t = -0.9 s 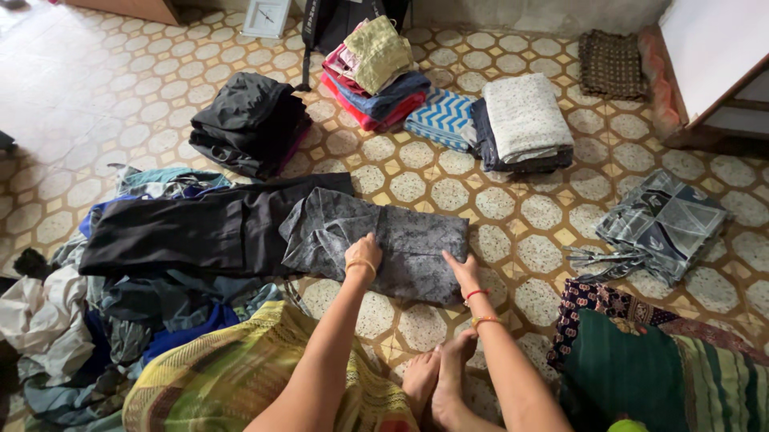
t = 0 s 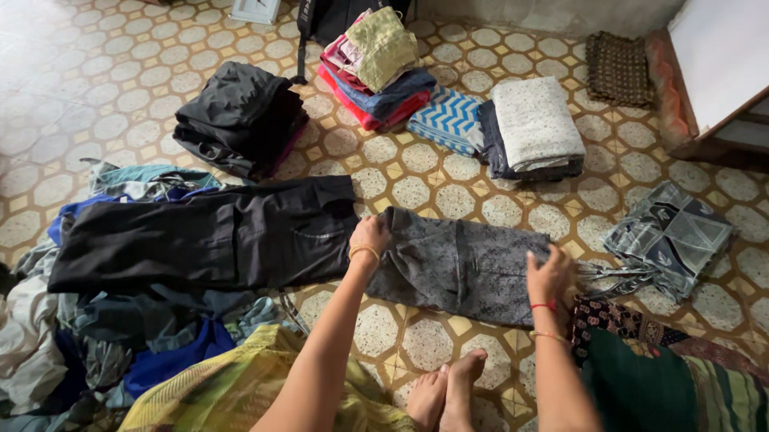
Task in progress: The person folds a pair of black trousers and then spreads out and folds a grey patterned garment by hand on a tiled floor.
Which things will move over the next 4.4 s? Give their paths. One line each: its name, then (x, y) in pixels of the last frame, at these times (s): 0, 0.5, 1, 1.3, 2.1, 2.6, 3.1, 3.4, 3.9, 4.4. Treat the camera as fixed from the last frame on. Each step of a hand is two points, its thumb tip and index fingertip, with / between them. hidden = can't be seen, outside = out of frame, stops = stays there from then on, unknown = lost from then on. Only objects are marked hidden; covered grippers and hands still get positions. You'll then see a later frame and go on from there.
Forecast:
left hand: (385, 224)/(381, 223) (378, 223)/(374, 212) (438, 247)/(443, 232) (431, 241)/(421, 219) (407, 233)/(396, 211) (456, 243)/(443, 230) (478, 261)/(479, 240) (467, 267)/(468, 239) (472, 254)/(474, 226) (485, 273)/(474, 239)
right hand: (528, 246)/(552, 239) (492, 262)/(504, 249) (491, 263)/(503, 251) (492, 264)/(504, 252) (533, 238)/(544, 237) (530, 251)/(552, 253) (531, 251)/(554, 252) (539, 246)/(554, 255) (539, 246)/(549, 256) (532, 257)/(537, 252)

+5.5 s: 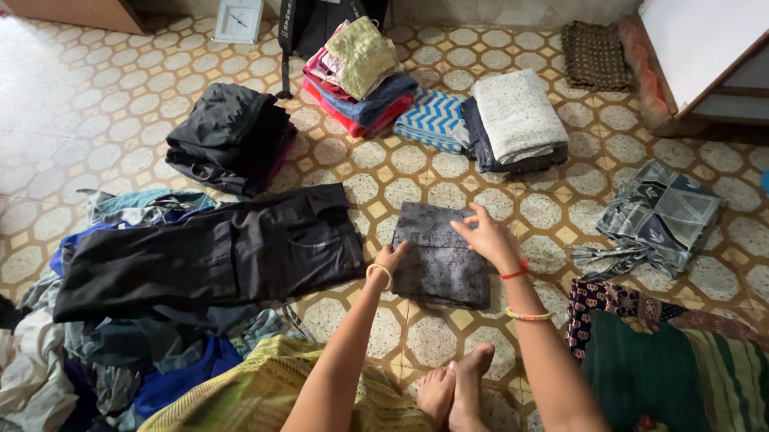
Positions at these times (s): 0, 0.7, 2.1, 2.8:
grey patterned garment: (441, 256) (439, 251) (421, 187) (444, 248)
left hand: (409, 239)/(396, 246) (437, 250)/(432, 227) (432, 208)/(418, 191) (426, 237)/(421, 231)
right hand: (454, 224)/(475, 206) (440, 247)/(442, 231) (528, 248)/(521, 247) (524, 246)/(516, 250)

